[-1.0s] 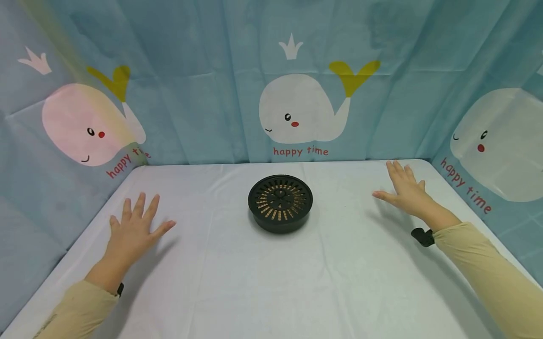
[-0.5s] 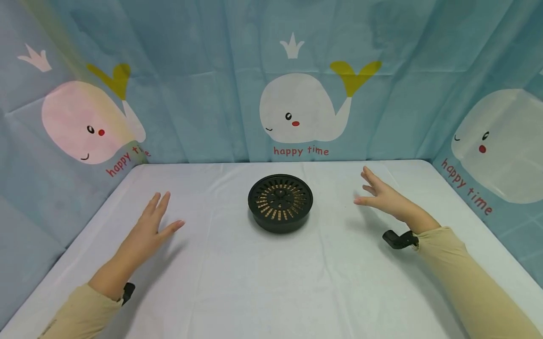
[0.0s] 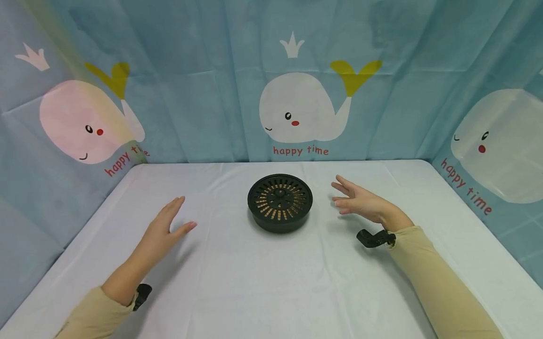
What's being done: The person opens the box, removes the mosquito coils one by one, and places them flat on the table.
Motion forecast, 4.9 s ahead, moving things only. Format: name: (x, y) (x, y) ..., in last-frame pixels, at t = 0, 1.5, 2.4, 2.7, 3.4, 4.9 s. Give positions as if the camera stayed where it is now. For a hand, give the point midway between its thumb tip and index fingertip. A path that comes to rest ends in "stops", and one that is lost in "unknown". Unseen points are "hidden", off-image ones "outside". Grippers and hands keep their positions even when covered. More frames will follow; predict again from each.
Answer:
left hand: (183, 211) (236, 202) (265, 189) (271, 186) stops
right hand: (331, 189) (301, 199) (299, 201) stops

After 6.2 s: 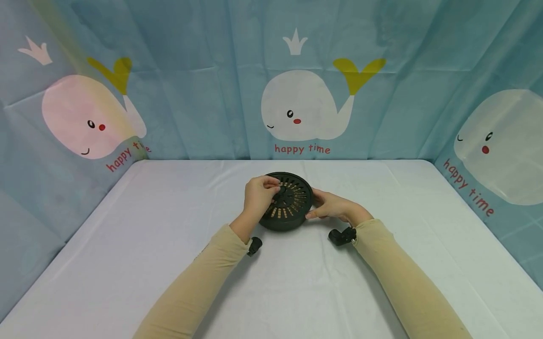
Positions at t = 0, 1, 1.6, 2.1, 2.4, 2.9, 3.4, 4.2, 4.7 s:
black slotted round lid: (282, 195) (282, 195) (282, 196) (282, 195) (281, 194) (265, 193) (248, 199) (225, 204) (213, 206)
left hand: (275, 186) (275, 187) (275, 187) (275, 185) (272, 181) (253, 180) (234, 185) (211, 192) (198, 195)

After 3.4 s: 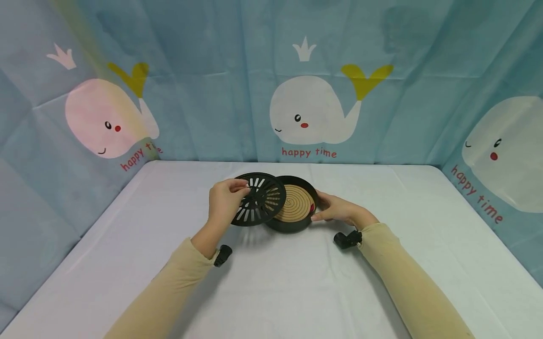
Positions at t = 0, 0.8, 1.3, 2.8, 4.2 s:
black slotted round lid: (255, 199) (233, 203) (222, 205) (209, 222) (205, 221)
left hand: (243, 186) (220, 192) (208, 194) (197, 212) (251, 194)
right hand: (306, 204) (305, 203) (305, 203) (304, 204) (301, 178)

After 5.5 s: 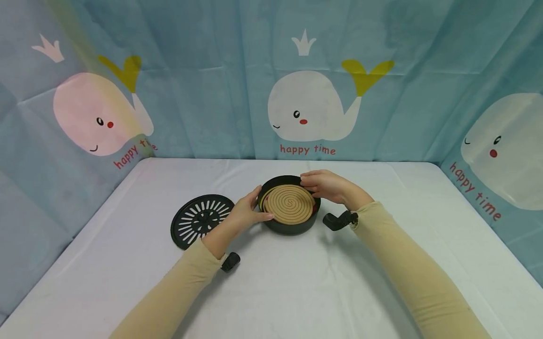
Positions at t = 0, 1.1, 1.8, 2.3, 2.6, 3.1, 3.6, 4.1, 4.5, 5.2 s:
tan mosquito coil: (289, 203) (288, 202) (291, 201) (305, 188) (316, 180) (330, 174) (338, 172) (338, 177) (337, 182) (338, 184)
right hand: (296, 178) (294, 182) (297, 188) (314, 176) (327, 169) (343, 166) (350, 167) (350, 172) (349, 178) (362, 182)

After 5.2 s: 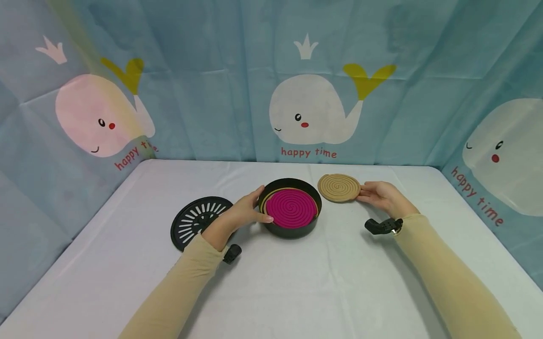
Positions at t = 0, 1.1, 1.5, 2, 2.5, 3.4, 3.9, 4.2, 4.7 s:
right hand: (363, 185) (357, 180) (334, 181) (313, 180) (301, 179) unknown

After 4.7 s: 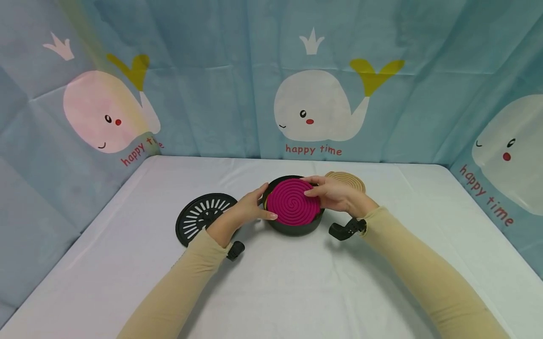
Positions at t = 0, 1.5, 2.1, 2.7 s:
magenta mosquito coil: (294, 202) (330, 191) (355, 186) (377, 179)
right hand: (297, 189) (341, 178) (365, 174) (390, 170)

